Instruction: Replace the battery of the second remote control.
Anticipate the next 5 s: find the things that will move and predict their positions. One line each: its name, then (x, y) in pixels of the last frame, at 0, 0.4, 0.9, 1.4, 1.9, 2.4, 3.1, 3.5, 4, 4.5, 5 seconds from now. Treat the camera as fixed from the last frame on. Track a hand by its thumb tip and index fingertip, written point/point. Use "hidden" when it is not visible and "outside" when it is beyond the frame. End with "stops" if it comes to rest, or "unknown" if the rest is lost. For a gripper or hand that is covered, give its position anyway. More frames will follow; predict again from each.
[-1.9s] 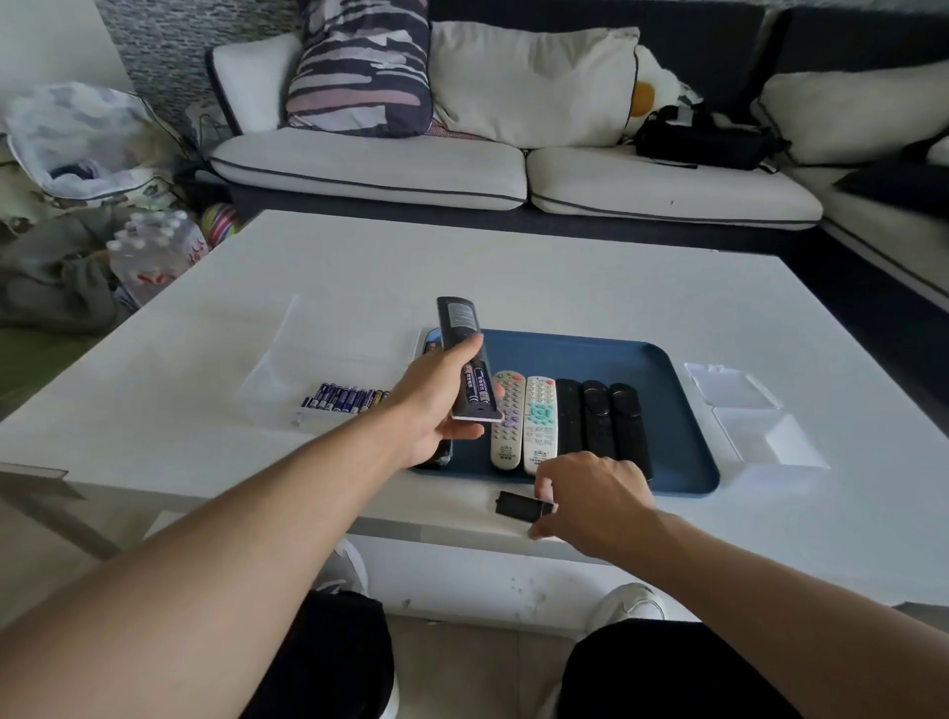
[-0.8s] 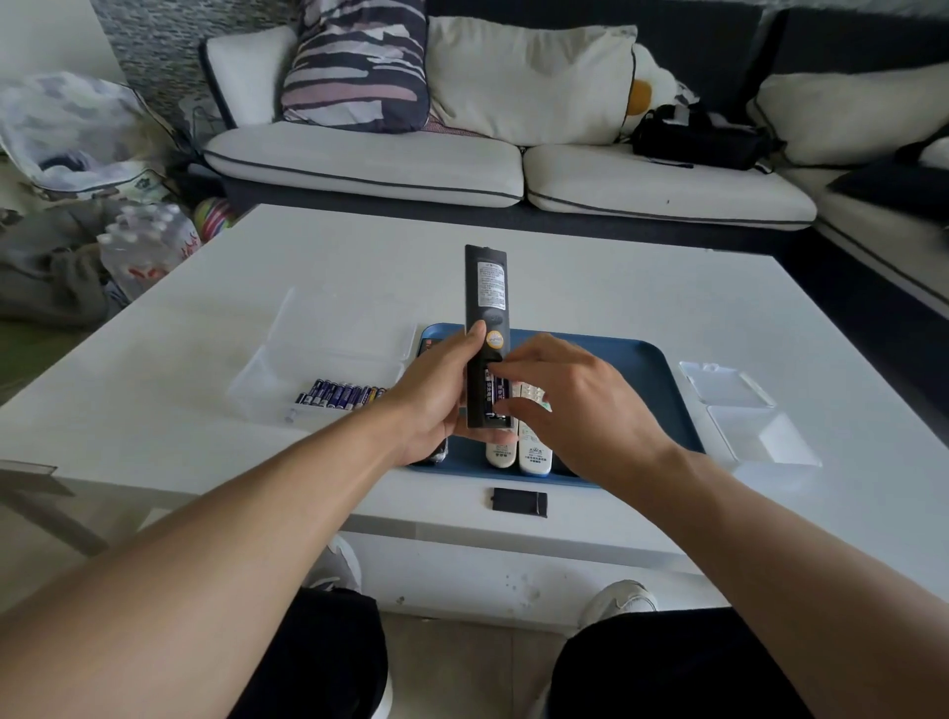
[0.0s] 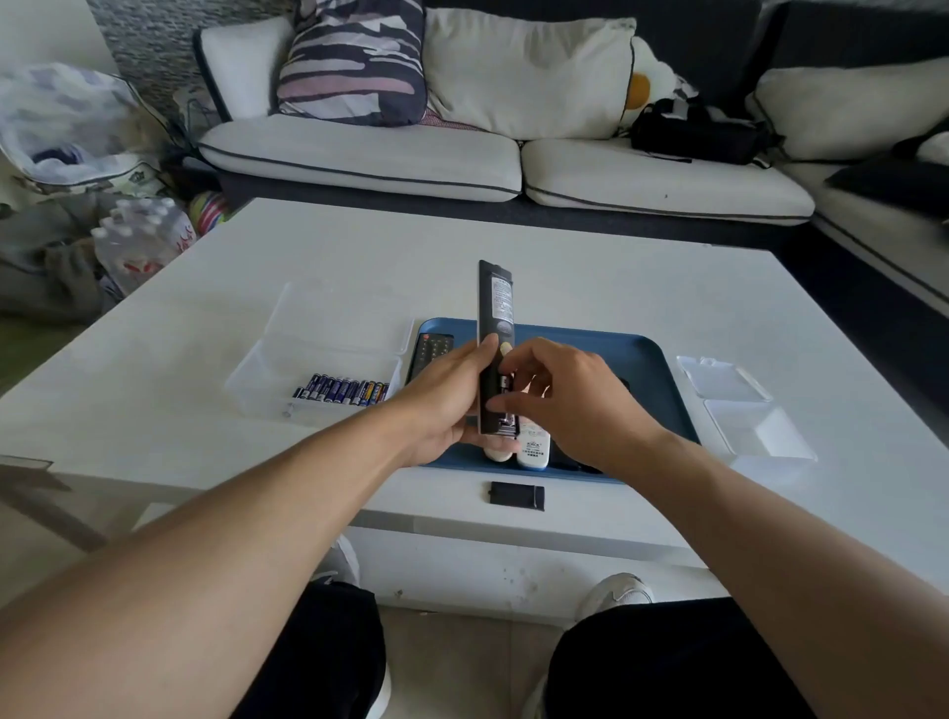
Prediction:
rectangular remote with black back and white face: (497, 347) (509, 327) (508, 339) (502, 345) (480, 378) (466, 371) (464, 389) (466, 407) (478, 414) stops
pair of purple batteries: (506, 394) (513, 383) (493, 392) (509, 400) (525, 409) (540, 416) hidden hidden hidden (727, 388) (747, 428)
left hand: (498, 339)/(524, 366) (514, 325)/(530, 332) (496, 313)/(514, 373) (490, 321)/(508, 368) (477, 354)/(500, 392) (454, 348)/(480, 376) (445, 366)/(458, 395) (436, 387)/(443, 405) (452, 368)/(462, 378) (586, 365)/(584, 363) (737, 464)/(697, 355)
right hand: (492, 400)/(504, 374) (508, 386)/(514, 384) (493, 396)/(491, 391) (502, 402)/(498, 394) (488, 381)/(485, 379) (506, 366)/(477, 395) (467, 431)/(486, 415) (461, 448)/(476, 433) (474, 432)/(485, 423) (693, 339)/(690, 371) (755, 436)/(742, 430)

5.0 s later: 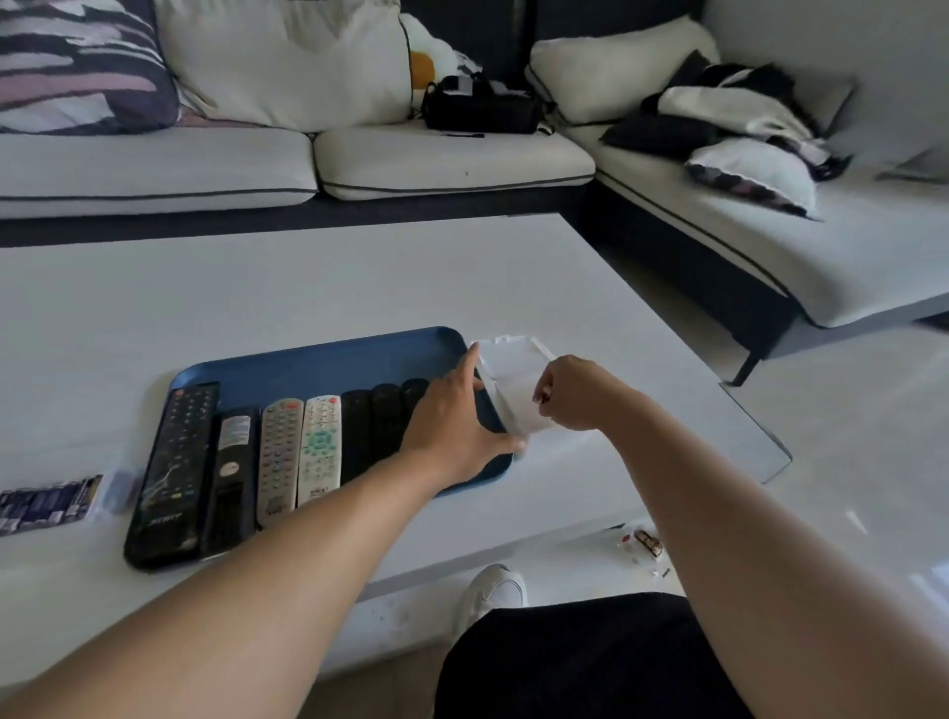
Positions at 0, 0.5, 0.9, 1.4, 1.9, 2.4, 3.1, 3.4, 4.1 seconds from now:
pair of purple batteries: (541, 399) (526, 422) (531, 426) hidden hidden hidden hidden hidden hidden
pair of blue-purple batteries: (9, 511) (9, 511) (9, 511) (9, 511) (9, 511) (9, 511) outside (0, 487) (50, 372)
left hand: (527, 444)/(474, 342) (534, 451)/(483, 349) (516, 455)/(467, 345) (230, 373)/(213, 346) outside outside outside outside outside
right hand: (548, 405)/(539, 401) (524, 425)/(537, 421) (547, 411)/(534, 411) (352, 377)/(321, 391) (59, 485)/(26, 496) outside outside outside (29, 380)/outside

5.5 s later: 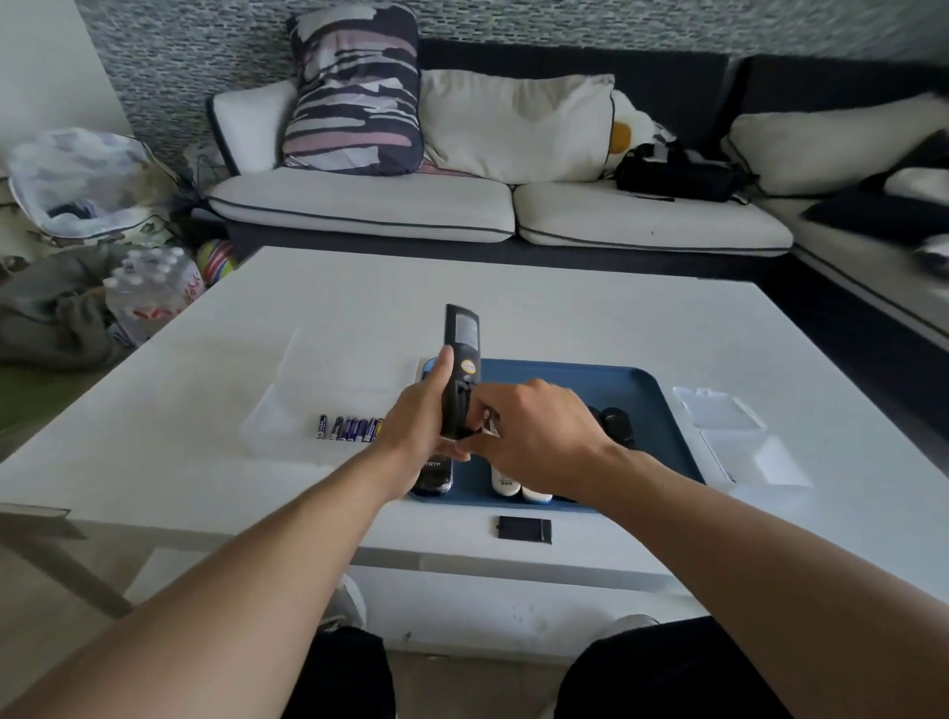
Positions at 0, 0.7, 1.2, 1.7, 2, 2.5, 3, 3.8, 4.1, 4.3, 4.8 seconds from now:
rectangular remote with black back and white face: (463, 371) (475, 378) (469, 381) (465, 372) (457, 371) (442, 374) (431, 358) (451, 355) (447, 359) (444, 362) (421, 368)
pair of blue-purple batteries: (488, 422) (518, 386) (513, 376) (474, 405) (468, 414) (458, 421) (465, 397) (474, 407) (471, 413) (468, 419) (454, 410)
left hand: (451, 353)/(484, 402) (480, 376)/(497, 398) (474, 380)/(494, 398) (462, 368)/(492, 387) (470, 372)/(488, 387) (461, 398)/(471, 394) (452, 380)/(466, 376) (471, 387)/(485, 380) (476, 390)/(480, 382) (477, 398)/(477, 386) (453, 395)/(458, 383)
right hand: (464, 432)/(479, 425) (507, 365)/(492, 355) (503, 356)/(489, 355) (472, 387)/(472, 381) (461, 398)/(473, 380) (505, 397)/(487, 394) (476, 390)/(483, 379) (479, 418)/(500, 401) (480, 420)/(496, 406) (480, 425)/(494, 413) (516, 552)/(529, 513)

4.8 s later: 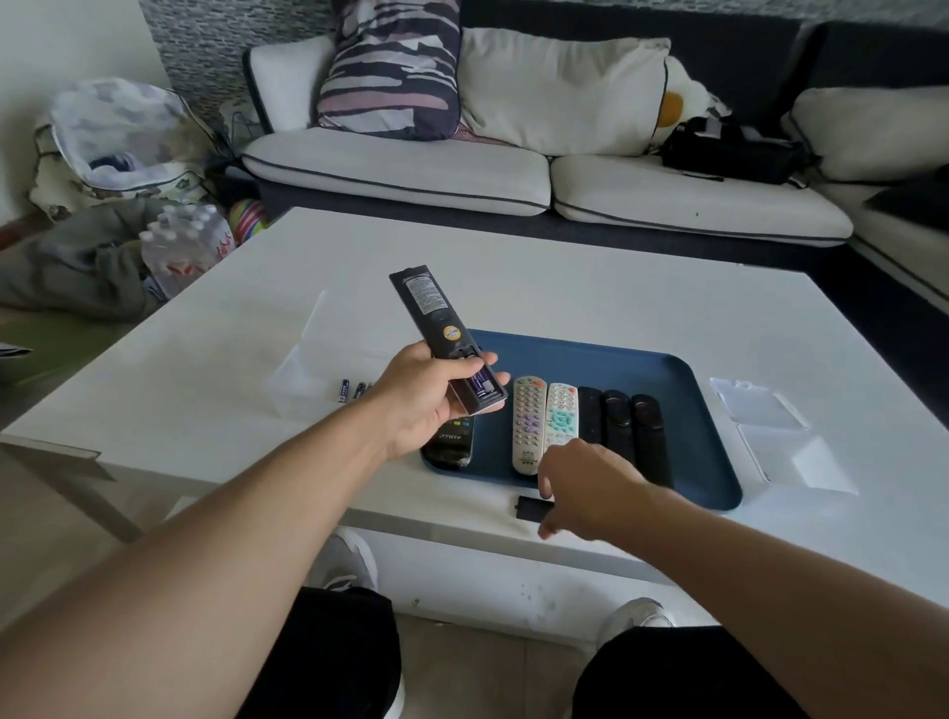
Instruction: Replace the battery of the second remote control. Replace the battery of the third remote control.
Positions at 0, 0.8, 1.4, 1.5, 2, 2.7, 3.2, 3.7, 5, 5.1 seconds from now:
rectangular remote with black back and white face: (448, 338) (460, 313) (492, 321) (490, 322) (495, 308) (530, 391) (503, 412) (495, 422) stops
flat black battery cover: (534, 510) (529, 389) (516, 385) (515, 384) (512, 366) hidden hidden hidden hidden hidden
rounded remote with black back and beige face: (528, 424) (528, 424) (528, 424) (528, 424) (528, 424) (528, 424) (528, 424) (528, 424) (515, 356) (504, 338)
left hand: (480, 368)/(485, 356) (489, 353)/(493, 333) (517, 359)/(524, 344) (515, 358)/(521, 344) (492, 307)/(516, 325) (487, 461)/(467, 418) (461, 457)/(467, 412) (471, 458)/(470, 403) (550, 401)/(512, 377) (528, 367)/(512, 387)
right hand: (533, 532)/(549, 495) (526, 411)/(536, 404) (518, 400)/(538, 396) (521, 397)/(519, 406) (517, 369)/(512, 392) (522, 413)/(515, 395) (485, 457)/(486, 443) (538, 375)/(520, 384) (525, 305)/(542, 314) (510, 281)/(522, 313)

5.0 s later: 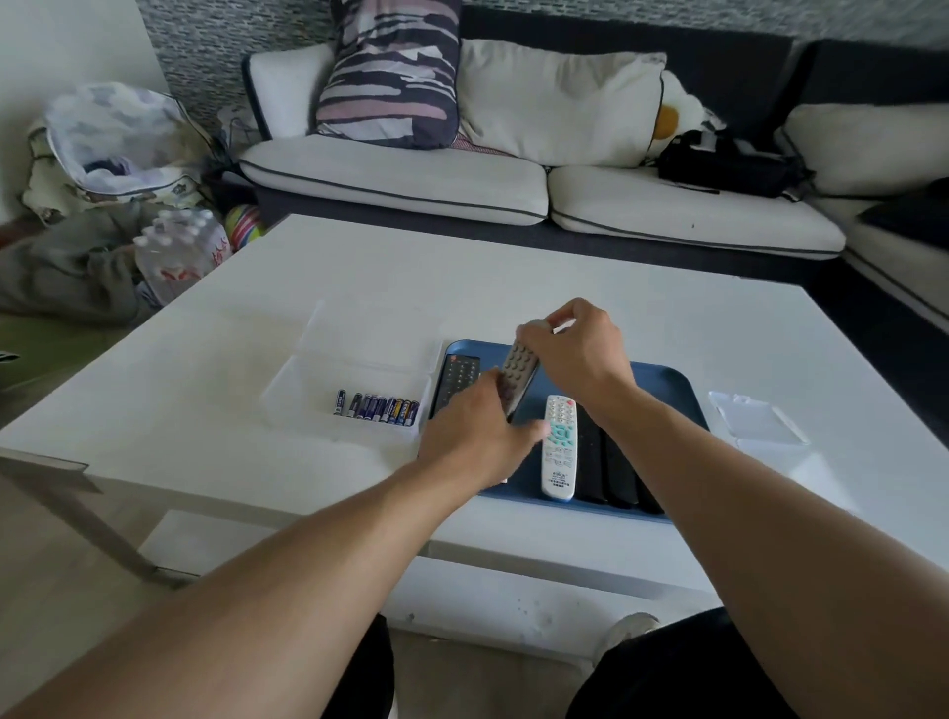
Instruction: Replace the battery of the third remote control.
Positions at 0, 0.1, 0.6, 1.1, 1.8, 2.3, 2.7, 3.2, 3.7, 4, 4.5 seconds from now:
rounded remote with black back and beige face: (517, 374) (508, 357) (436, 330) (443, 348) (481, 368) (462, 371) (469, 373) (477, 390) (485, 410) (469, 407) (477, 405)
black battery cover with white label: hidden hidden (481, 340) (460, 370) (478, 393) (507, 368) hidden hidden hidden hidden (524, 504)
purple battery: hidden hidden hidden hidden hidden (466, 395) (472, 396) (471, 406) (470, 416) (469, 422) (479, 417)
purple battery: hidden hidden hidden hidden hidden (456, 395) (461, 394) (462, 405) (463, 415) (463, 420) (470, 416)
left hand: (550, 416)/(511, 390) (528, 381)/(512, 400) (462, 331)/(465, 333) (448, 322)/(470, 350) (453, 315)/(509, 374) (441, 330)/(491, 367) (448, 338)/(496, 365) (456, 356)/(500, 383) (470, 376)/(502, 399) (459, 370)/(488, 403) (465, 368)/(494, 402)
right hand: (525, 318)/(542, 327) (511, 294)/(522, 326) (508, 341)/(509, 363) (486, 394)/(510, 431) (490, 374)/(484, 348) (517, 341)/(519, 339) (495, 384)/(488, 388) (472, 415)/(468, 393) (492, 421)/(482, 417) (535, 426)/(523, 434) (534, 515)/(511, 499)

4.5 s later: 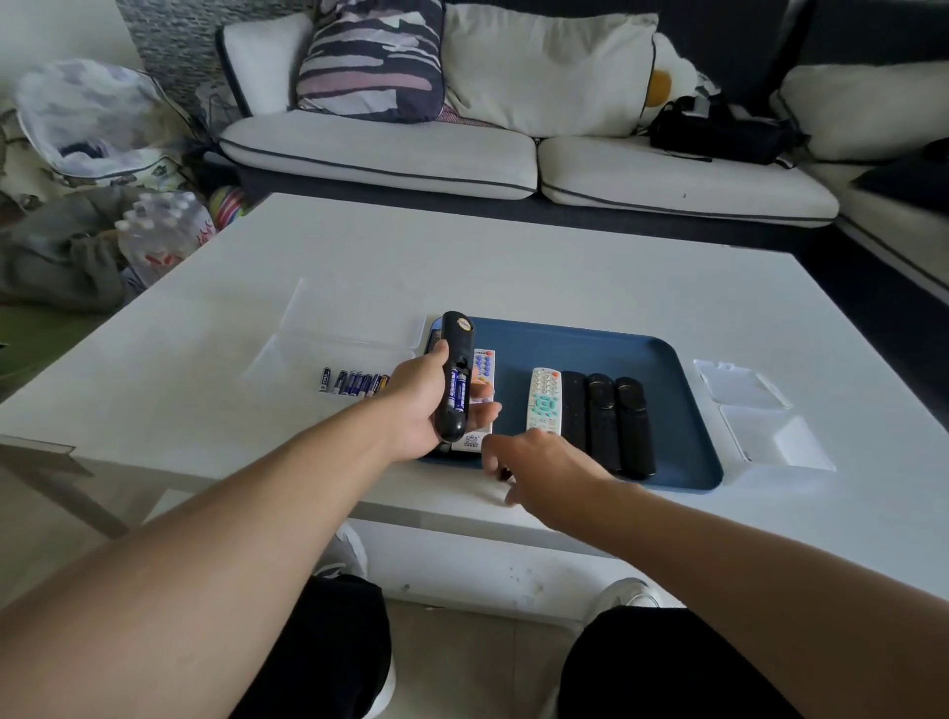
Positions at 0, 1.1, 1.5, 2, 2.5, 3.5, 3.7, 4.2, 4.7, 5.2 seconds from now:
rounded remote with black back and beige face: (454, 375) (493, 344) (490, 355) (490, 346) (498, 338) (497, 334) (498, 334) (504, 351) (485, 373) (487, 382)
black battery cover with white label: (506, 473) (523, 492) stops
purple battery: (461, 390) (498, 369) (494, 376) (497, 364) (504, 362) (565, 357) hidden hidden hidden (627, 339)
purple battery: (452, 388) (489, 368) (487, 367) (485, 367) (493, 361) (496, 358) (497, 359) (499, 380) (513, 402) (621, 339)
left hand: (446, 341)/(476, 375) (476, 315)/(532, 335) (479, 335)/(519, 354) (473, 326)/(524, 340) (486, 319)/(536, 329) (482, 315)/(522, 325) (481, 316)/(525, 328) (493, 329)/(530, 352) (474, 347)/(510, 372) (486, 354)/(511, 378)
right hand: (518, 484)/(495, 469) (498, 377)/(491, 348) (502, 381)/(488, 383) (499, 377)/(486, 369) (503, 373)/(490, 338) (555, 339)/(534, 317) (531, 334)/(518, 336) (502, 383)/(486, 379) (498, 402)/(479, 392) (614, 321)/(608, 316)

